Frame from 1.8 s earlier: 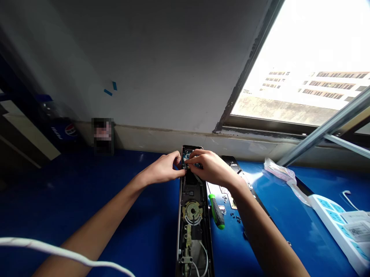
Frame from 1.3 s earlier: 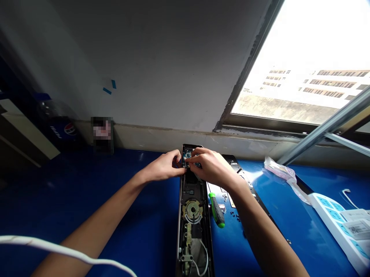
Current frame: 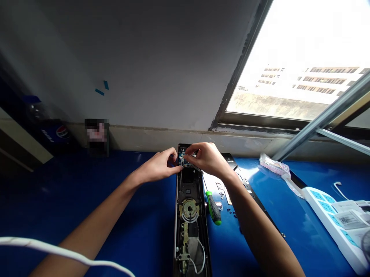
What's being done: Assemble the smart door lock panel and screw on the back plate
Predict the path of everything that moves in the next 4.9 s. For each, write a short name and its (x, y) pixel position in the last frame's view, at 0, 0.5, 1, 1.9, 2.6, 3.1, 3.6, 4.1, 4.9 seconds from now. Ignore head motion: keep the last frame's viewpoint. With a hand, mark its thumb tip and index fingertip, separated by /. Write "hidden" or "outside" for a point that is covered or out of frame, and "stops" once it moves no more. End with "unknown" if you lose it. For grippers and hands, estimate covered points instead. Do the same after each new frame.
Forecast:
left hand: (182, 168)/(175, 163) (209, 176)/(213, 173) (214, 185)/(216, 185) (189, 166)/(191, 168) (187, 162)/(188, 162) (188, 171)/(192, 161) (186, 181)/(188, 155) (186, 179)/(188, 156) (187, 178)/(190, 154)
right hand: (185, 157)/(185, 157) (220, 177)/(217, 173) unknown

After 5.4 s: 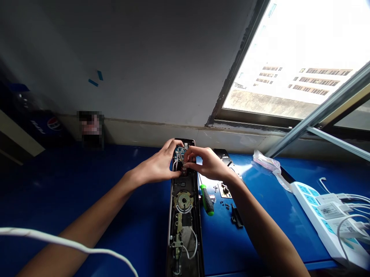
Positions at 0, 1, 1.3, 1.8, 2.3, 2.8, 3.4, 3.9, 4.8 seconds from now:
black plastic bracket: (236, 217) (236, 217) (236, 217) (236, 217) (236, 217) (236, 217) (236, 217) (236, 217) (228, 201)
left hand: (181, 172)/(185, 148) (181, 171)/(184, 149) (181, 172)/(185, 149) (180, 174)/(181, 157) (183, 172)/(183, 169) (184, 172)/(184, 169) (182, 173)/(180, 165) (227, 202)/(231, 204) (209, 184)/(218, 181)
right hand: (186, 165)/(187, 163) (186, 165)/(186, 164) (187, 166)/(185, 167) (192, 171)/(187, 171) (188, 170)/(187, 173) (189, 171)/(189, 175) (191, 169)/(191, 173) (234, 191)/(233, 192) (229, 200)/(236, 195)

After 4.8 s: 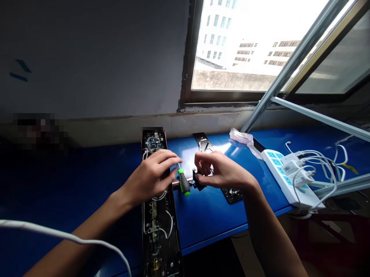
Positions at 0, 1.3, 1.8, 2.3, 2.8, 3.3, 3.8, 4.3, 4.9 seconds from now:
green and black screwdriver: (183, 182) (183, 182) (183, 182) (185, 180) (210, 139) (213, 145) (209, 141) (165, 107) (166, 113)
black plastic bracket: (198, 180) (153, 166) (154, 166) hidden hidden hidden hidden hidden hidden
small screw: hidden hidden hidden hidden hidden (202, 174) (192, 171) (150, 157) (145, 163)
left hand: (176, 169)/(185, 164) (151, 176)/(148, 154) (152, 171)/(152, 153) (173, 168)/(179, 168) (190, 175)/(186, 177) (193, 175)/(191, 177) (190, 176)/(188, 173) (159, 163)/(159, 163) (162, 172)/(153, 167)
right hand: (198, 179)/(203, 173) (155, 165)/(158, 165) (163, 161)/(163, 161) (180, 173)/(184, 170) (205, 138)/(211, 131) (205, 144)/(209, 137) (201, 139)/(206, 132) (154, 105)/(164, 92) (159, 112)/(170, 95)

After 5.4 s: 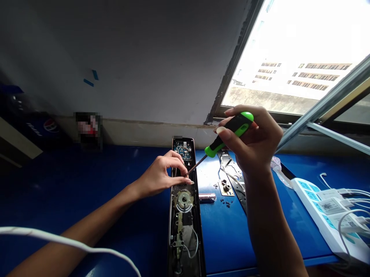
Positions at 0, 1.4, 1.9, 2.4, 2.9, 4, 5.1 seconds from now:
green and black screwdriver: (229, 134) (186, 120) (176, 123) (175, 127) (180, 126) (175, 132) (177, 131)
small screw: (186, 175) (172, 161) hidden hidden hidden hidden hidden
left hand: (192, 185)/(187, 179) (170, 174)/(177, 155) (175, 174)/(180, 153) (176, 173)/(182, 152) (177, 174)/(181, 157) (177, 174)/(182, 155) (178, 174)/(182, 154)
right hand: (219, 133)/(229, 116) (187, 138)/(198, 94) (179, 139)/(181, 105) (178, 141)/(177, 110) (176, 140)/(182, 111) (189, 134)/(181, 114) (191, 133)/(181, 111)

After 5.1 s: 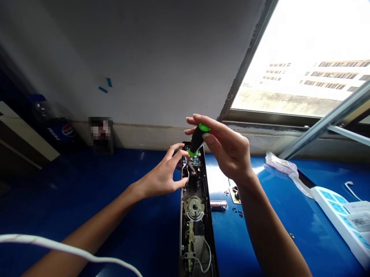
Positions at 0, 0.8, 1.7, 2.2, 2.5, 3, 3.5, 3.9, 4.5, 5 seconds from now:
green and black screwdriver: (198, 139) (197, 142) (204, 142) (202, 143) (217, 137) (245, 155) (247, 157) (247, 157) (273, 139) (252, 135)
small screw: hidden hidden hidden hidden hidden hidden hidden (247, 194) (228, 184) (207, 179)
left hand: (188, 179)/(193, 159) (188, 179)/(192, 156) (187, 179)/(190, 155) (187, 178)/(190, 155) (185, 173)/(190, 156) (233, 191)/(232, 189) (225, 199)/(223, 193) (227, 197)/(222, 193) (219, 191)/(218, 188) (204, 186)/(207, 180)
right hand: (205, 138)/(196, 117) (200, 146)/(192, 121) (193, 147)/(194, 129) (194, 150)/(195, 130) (210, 146)/(212, 120) (240, 163)/(238, 151) (244, 164)/(243, 152) (244, 164)/(242, 152) (269, 139)/(265, 122) (240, 137)/(253, 119)

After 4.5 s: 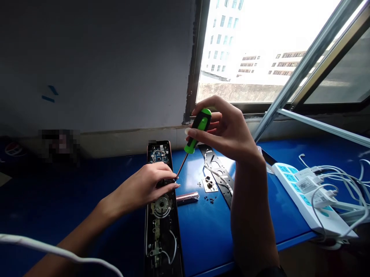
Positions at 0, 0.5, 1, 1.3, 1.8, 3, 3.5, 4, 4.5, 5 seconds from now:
green and black screwdriver: (198, 131) (179, 130) (180, 134) (179, 133) (180, 131) (155, 145) (140, 157) (147, 155) (145, 156) (149, 154)
small screw: (176, 178) (156, 177) (154, 180) (153, 182) (156, 179) hidden hidden hidden hidden hidden
left hand: (178, 185)/(180, 183) (163, 184)/(167, 178) (159, 190)/(167, 180) (159, 192)/(167, 182) (160, 188)/(166, 178) (159, 181)/(167, 170) (158, 180)/(163, 170) (158, 180)/(164, 167) (158, 182)/(165, 172) (159, 181)/(165, 170)
right hand: (190, 132)/(193, 116) (168, 134)/(179, 115) (177, 141)/(176, 116) (176, 140)/(173, 114) (172, 141)/(175, 114) (156, 152)/(138, 128) (141, 162)/(119, 147) (142, 168)/(131, 150) (152, 153)/(129, 141) (156, 153)/(135, 141)

